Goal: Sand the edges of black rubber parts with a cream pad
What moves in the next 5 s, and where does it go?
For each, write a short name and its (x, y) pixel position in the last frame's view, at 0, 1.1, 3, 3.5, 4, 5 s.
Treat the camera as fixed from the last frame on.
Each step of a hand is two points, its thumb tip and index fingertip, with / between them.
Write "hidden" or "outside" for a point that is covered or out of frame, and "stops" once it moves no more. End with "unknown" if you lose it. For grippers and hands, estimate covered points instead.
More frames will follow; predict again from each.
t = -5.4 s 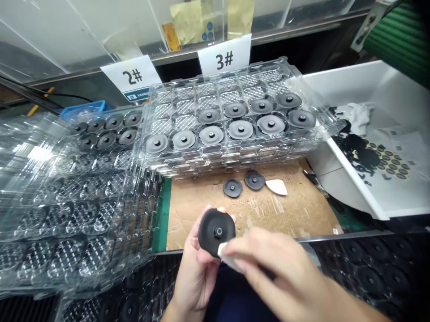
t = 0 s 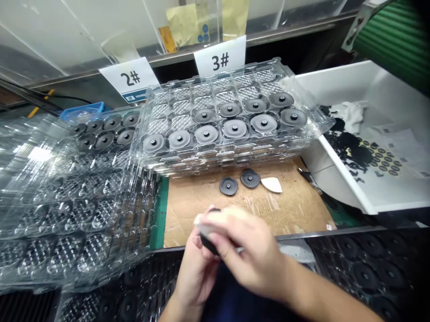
black rubber disc: (212, 233) (229, 267) (222, 248) outside (88, 310) (88, 310)
cream triangular sanding pad: (205, 225) hidden (205, 213) stops
left hand: (210, 240)/(209, 209) (217, 243)/(236, 251) (193, 264)/(204, 266) outside outside (180, 206)/(183, 199)
right hand: (226, 237)/(208, 222) (211, 248)/(197, 251) unknown

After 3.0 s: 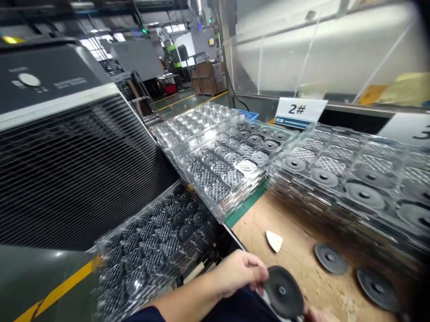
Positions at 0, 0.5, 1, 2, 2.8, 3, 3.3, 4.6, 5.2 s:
black rubber disc: (284, 292) (160, 209) (173, 206) stops
black rubber disc: hidden hidden hidden hidden outside (319, 300) (313, 297) (277, 225) (295, 245)
cream triangular sanding pad: (273, 241) (273, 241) (273, 241) (273, 241) (273, 241) (273, 241) (273, 241) (302, 237) (293, 263)
left hand: (269, 268)/(267, 281) (161, 202)/(161, 199) (163, 222)/(165, 217) (269, 217)/(272, 215) (277, 251)/(281, 244) (294, 278)/(303, 258) (301, 312)/(325, 283) (271, 223)/(275, 215) (291, 244)/(297, 231)

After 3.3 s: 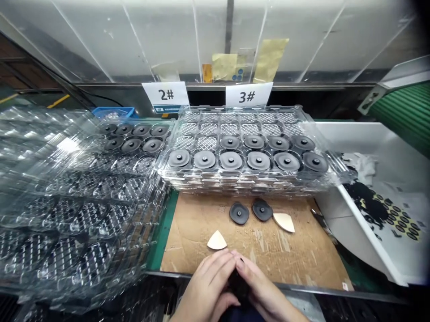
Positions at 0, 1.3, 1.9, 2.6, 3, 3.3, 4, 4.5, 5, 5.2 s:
black rubber disc: (237, 284) (188, 243) (201, 267) (210, 273) (215, 277) (217, 271) (209, 257) (207, 258) (221, 282) (223, 289)
cream triangular sanding pad: (217, 241) (214, 230) (208, 288) (235, 264) (246, 255) (212, 272) (234, 258) (247, 271) (256, 257) (234, 273)
left hand: (238, 302)/(239, 259) (179, 252)/(186, 228) (193, 282)/(202, 239) unknown
right hand: (236, 261)/(221, 259) (208, 237)/(200, 224) (214, 285)/(197, 279) (227, 301)/(203, 294) (251, 252)/(242, 241) (248, 285)/(225, 272) (237, 257)/(229, 249) (246, 268)/(236, 256) (259, 272)/(246, 260) (255, 289)/(226, 291)

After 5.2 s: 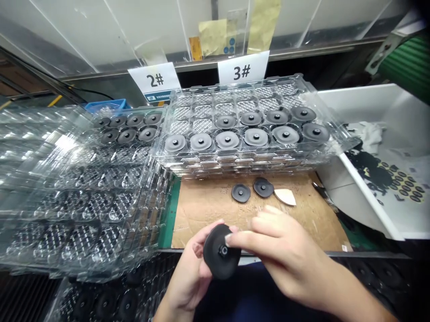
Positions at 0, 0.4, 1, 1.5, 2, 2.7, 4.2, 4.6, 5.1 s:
black rubber disc: (222, 251) (219, 251) (217, 235) (217, 230) (221, 228) (226, 236) (235, 248) (237, 241) (243, 251)
cream triangular sanding pad: (234, 240) (261, 263) (233, 239) (229, 245) (255, 241) (232, 245) (235, 247) (259, 240) (255, 227)
left hand: (211, 274)/(222, 224) (214, 270)/(222, 221) (212, 248)/(217, 214) (217, 238)/(215, 211) (209, 236)/(218, 212) (227, 240)/(219, 212) (241, 244)/(243, 219) (237, 249)/(239, 219) (242, 246)/(242, 222)
right hand: (252, 249)/(225, 252) (266, 259)/(250, 254) (241, 246)/(226, 234) (237, 243)/(222, 236) (256, 236)/(246, 228) (249, 248)/(234, 238) (248, 240)/(228, 246) (262, 230)/(252, 228) (257, 238)/(238, 239)

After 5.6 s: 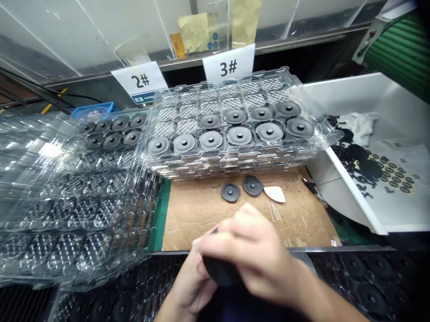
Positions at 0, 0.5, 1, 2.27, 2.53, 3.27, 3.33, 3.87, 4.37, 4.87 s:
black rubber disc: (220, 260) (213, 235) (208, 235) (202, 241) (205, 236) (215, 268) (215, 270) (208, 260) (204, 246) (194, 237)
cream triangular sanding pad: (200, 241) (245, 232) (214, 245) (198, 255) (192, 245) (218, 216) (220, 214) (232, 222) (193, 226) (226, 215)
left hand: (212, 257)/(222, 222) (202, 245)/(209, 215) (207, 250)/(201, 214) (202, 247)/(201, 216) (205, 244)/(208, 216) (213, 254)/(228, 248) (214, 262)/(230, 245) (211, 260)/(221, 234) (197, 254)/(204, 225) (177, 248)/(193, 217)
right hand: (226, 245)/(206, 245) (242, 237)/(230, 225) (228, 252)/(212, 245) (206, 259)/(189, 248) (206, 252)/(190, 239) (215, 243)/(201, 247) (223, 219)/(209, 216) (231, 232)/(218, 222) (207, 234)/(192, 234) (222, 221)/(215, 211)

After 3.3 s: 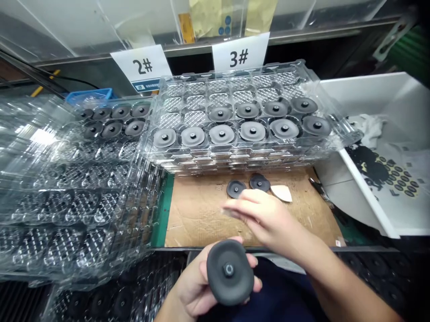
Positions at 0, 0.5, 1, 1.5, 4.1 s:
black rubber disc: (230, 271) (223, 261) (217, 246) (206, 235) (165, 268)
cream triangular sanding pad: (232, 212) (246, 221) (205, 224) (237, 213) (166, 225)
left hand: (230, 263)/(243, 245) (228, 261)/(234, 233) (212, 255)/(215, 222) (190, 248)/(202, 214) (191, 295)/(127, 237)
right hand: (238, 217)/(222, 214) (247, 232)/(232, 221) (224, 234)/(206, 233) (234, 219)/(226, 208) (193, 263)/(186, 250)

